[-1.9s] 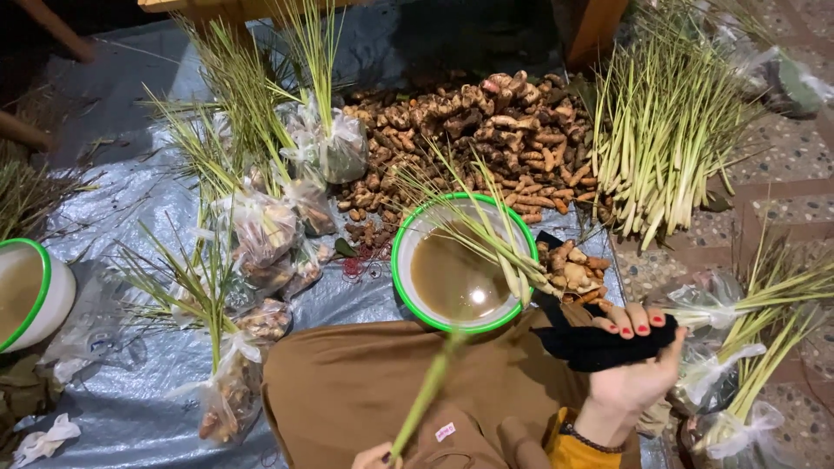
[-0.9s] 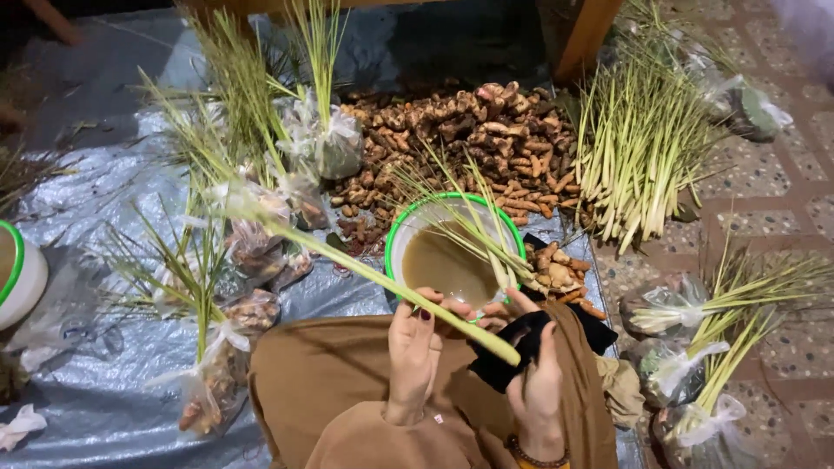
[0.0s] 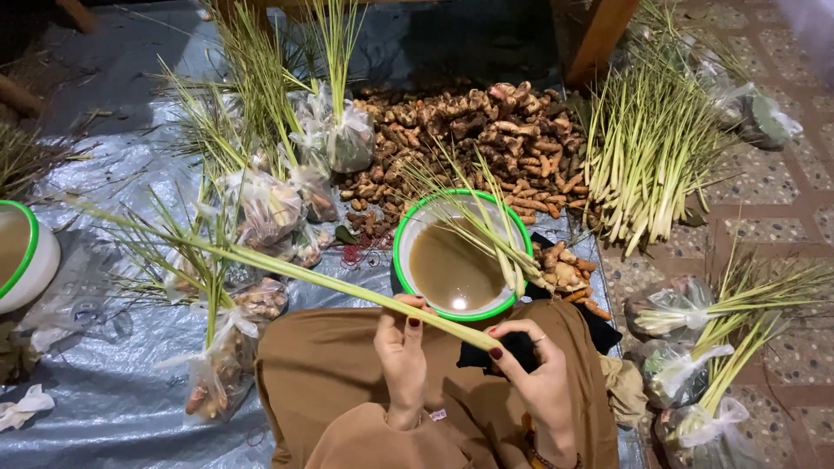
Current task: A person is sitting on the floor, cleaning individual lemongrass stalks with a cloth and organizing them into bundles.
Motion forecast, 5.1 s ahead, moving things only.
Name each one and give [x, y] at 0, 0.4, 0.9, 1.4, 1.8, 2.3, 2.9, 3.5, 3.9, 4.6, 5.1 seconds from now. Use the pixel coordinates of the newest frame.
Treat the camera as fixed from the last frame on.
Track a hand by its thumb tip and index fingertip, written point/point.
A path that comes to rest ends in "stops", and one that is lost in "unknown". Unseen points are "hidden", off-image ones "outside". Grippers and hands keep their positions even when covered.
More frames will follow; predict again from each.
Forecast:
lemongrass stalk: [313, 278] [317, 302] [323, 287] [322, 277] [336, 248] [517, 202] [584, 210] [586, 205] [642, 239] [611, 360] [625, 373]
black cloth: [506, 353] [525, 350] [514, 352] [510, 357] [517, 353] [516, 350] [500, 347] [511, 354] [551, 356] [587, 356] [603, 362]
left hand: [418, 317]/[422, 302] [466, 330]/[469, 303] [465, 330]/[467, 316] [449, 327]/[458, 312] [447, 324]/[461, 315] [483, 335]/[488, 340] [493, 348]/[503, 345] [522, 357]/[502, 388] [557, 365]/[555, 383] [541, 430]/[529, 421] [543, 447]/[526, 453]
right hand: [491, 352]/[494, 338] [510, 342]/[503, 335] [521, 335]/[507, 326] [499, 347]/[488, 347] [510, 338]/[497, 333] [530, 326]/[543, 309] [505, 352]/[504, 314] [527, 345]/[505, 346] [576, 338]/[552, 344] [649, 330]/[632, 328] [673, 338]/[655, 339]

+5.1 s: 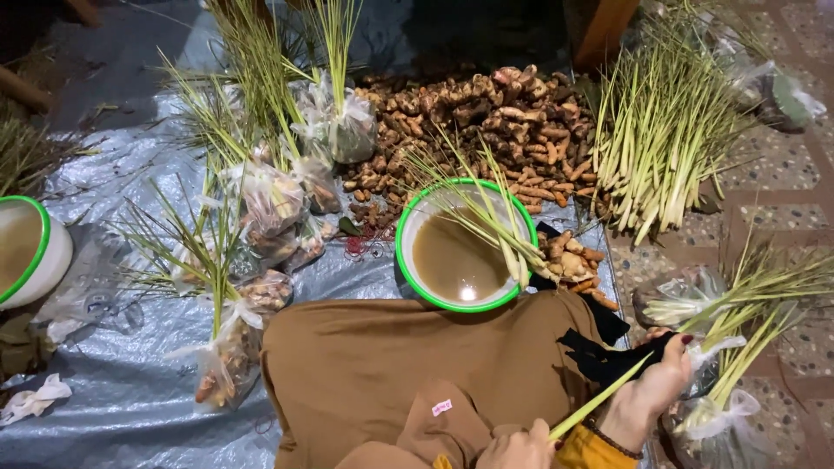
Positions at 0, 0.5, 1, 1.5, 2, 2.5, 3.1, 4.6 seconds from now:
lemongrass stalk: [636, 369] [631, 360] [632, 358] [619, 363] [582, 366] [545, 360] [465, 322] [353, 186]
black cloth: [612, 358] [612, 356] [613, 357] [614, 357] [616, 341] [600, 335] [623, 338] [451, 347]
left hand: [550, 442]/[533, 448] [537, 448]/[524, 445] [523, 446]/[508, 447] [483, 447]/[478, 441] [434, 435]/[438, 423] [406, 423]/[399, 420] [372, 377]/[375, 385] [409, 312]/[405, 293]
right hand: [687, 334]/[668, 335] [675, 334]/[664, 321] [675, 331]/[661, 331] [676, 334]/[667, 329] [690, 324]/[674, 321] [676, 314]/[655, 310] [689, 329]/[688, 305] [488, 370]/[486, 366]

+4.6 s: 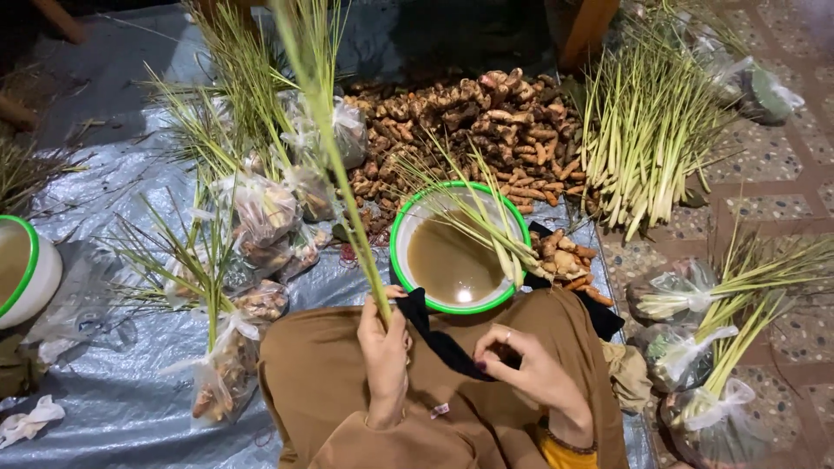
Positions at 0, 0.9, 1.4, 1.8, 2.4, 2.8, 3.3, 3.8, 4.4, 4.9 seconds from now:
lemongrass stalk: [345, 189] [379, 193] [470, 195] [482, 195] [438, 193] [495, 193] [462, 186] [439, 186] [419, 186] [447, 188]
black cloth: [446, 344] [457, 345] [495, 317] [472, 332] [462, 330] [475, 329] [466, 335] [467, 333] [465, 338] [457, 346]
left hand: [403, 311]/[399, 292] [432, 325]/[433, 314] [480, 341]/[463, 329] [465, 333]/[461, 329] [466, 338]/[449, 335] [445, 325]/[441, 325] [459, 344]/[447, 334] [424, 316]/[416, 341] [442, 327]/[436, 329] [425, 320]/[417, 338]
right hand: [482, 365]/[480, 361] [462, 363]/[466, 351] [497, 329]/[500, 309] [494, 329]/[490, 315] [472, 344]/[476, 313] [508, 324]/[506, 311] [497, 331]/[483, 321] [504, 331]/[500, 315] [465, 362]/[463, 317] [474, 362]/[468, 339]

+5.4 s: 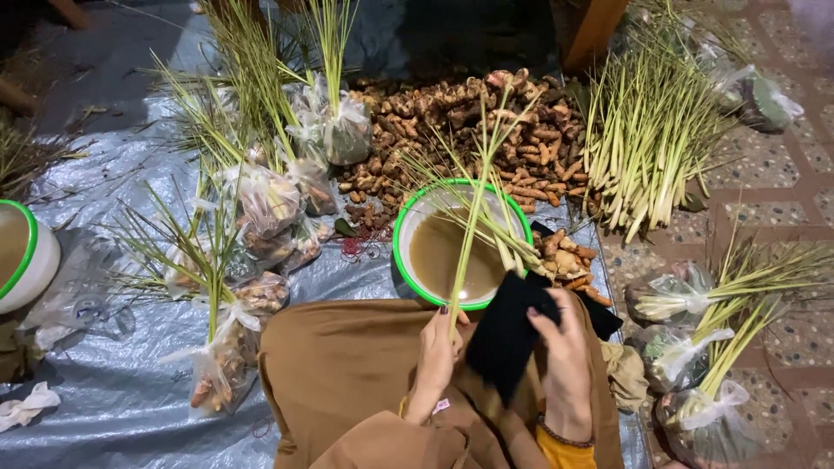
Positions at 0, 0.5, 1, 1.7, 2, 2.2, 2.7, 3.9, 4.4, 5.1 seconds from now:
lemongrass stalk: [472, 224] [457, 229] [444, 216] [448, 211] [473, 210] [462, 223] [536, 216] [663, 254] [682, 257] [593, 369]
black cloth: [508, 332] [475, 320] [460, 346] [474, 340] [480, 337] [518, 313] [502, 326] [533, 334] [550, 342] [611, 346]
left hand: [442, 312]/[465, 324] [422, 318]/[469, 316] [453, 323]/[459, 309] [444, 331]/[462, 323] [441, 325]/[464, 330] [445, 323]/[468, 311] [482, 336]/[465, 296] [516, 355]/[514, 341] [525, 374]/[523, 360] [473, 427]/[475, 417]
right hand: [529, 319]/[532, 292] [491, 340]/[491, 326] [492, 392]/[481, 379] [489, 343]/[488, 290] [492, 347]/[485, 316] [526, 318]/[531, 297] [499, 318]/[499, 299] [535, 319]/[536, 324] [601, 324]/[560, 343] [678, 335]/[631, 349]

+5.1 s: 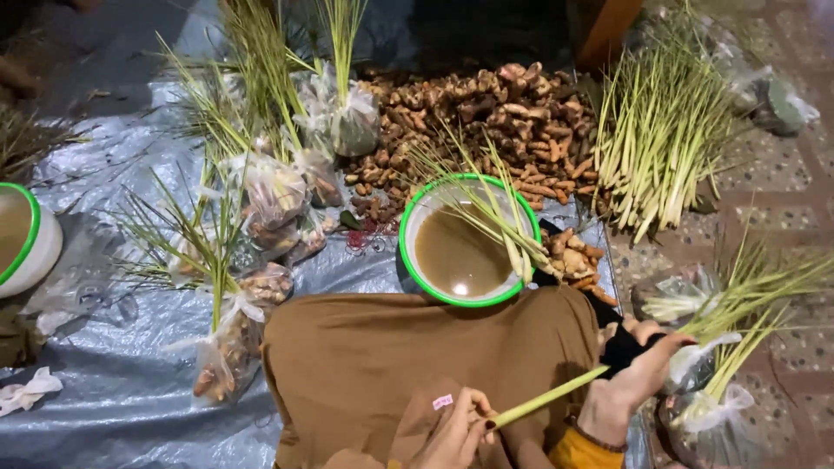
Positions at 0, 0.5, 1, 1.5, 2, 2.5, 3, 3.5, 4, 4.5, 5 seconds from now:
lemongrass stalk: [606, 369] [619, 349] [637, 247] [624, 245] [628, 277] [644, 332] [640, 333] [623, 265] [588, 360] [567, 348] [556, 369]
black cloth: [625, 347] [636, 326] [527, 350] [541, 347] [570, 342] [622, 343] [621, 339] [539, 349] [609, 348] [540, 354] [582, 344]
left hand: [481, 422]/[484, 413] [475, 417]/[489, 402] [506, 377]/[510, 378] [534, 377]/[526, 378] [529, 408]/[523, 407] [520, 421]/[511, 418] [491, 408]/[496, 400] [507, 390]/[514, 399] [461, 399]/[467, 401] [499, 380]/[500, 389] [511, 394]/[508, 402]
right hand: [695, 337]/[645, 350] [686, 340]/[685, 301] [567, 332]/[532, 345] [586, 312]/[548, 340] [615, 312]/[577, 336] [680, 324]/[632, 338] [682, 332]/[635, 335] [558, 322]/[546, 339] [654, 321]/[625, 340] [581, 342]/[553, 354] [637, 315]/[599, 344]

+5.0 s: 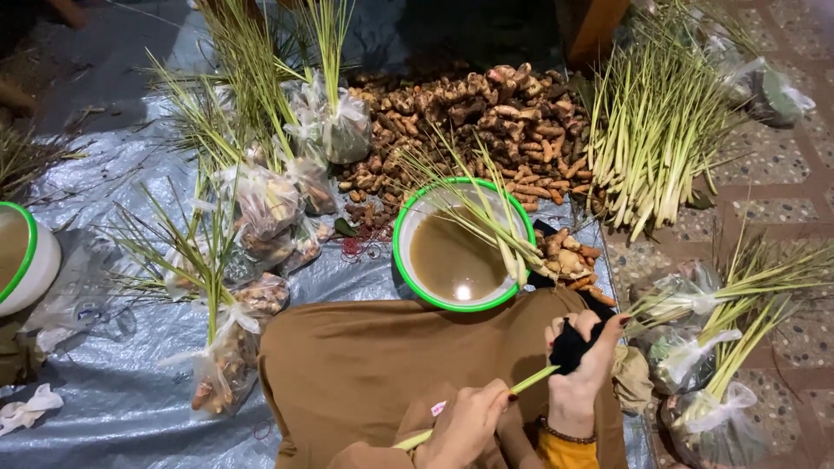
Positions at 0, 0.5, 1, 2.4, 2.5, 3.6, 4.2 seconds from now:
lemongrass stalk: [547, 371] [554, 396] [563, 396] [574, 394] [534, 396] [438, 249] [475, 217]
black cloth: [572, 345] [619, 353] [623, 352] [627, 348] [678, 368] [525, 304] [560, 257]
left hand: [503, 398]/[501, 406] [495, 423]/[492, 434] [502, 435]/[502, 434] [505, 441]/[508, 448] [439, 408]/[463, 425] [390, 317]/[385, 290] [357, 328]/[363, 320]
right hand: [625, 315]/[589, 345] [684, 326]/[643, 354] [685, 328]/[646, 349] [676, 325]/[650, 338] [712, 338]/[697, 346] [504, 309]/[505, 295] [546, 256]/[548, 250]

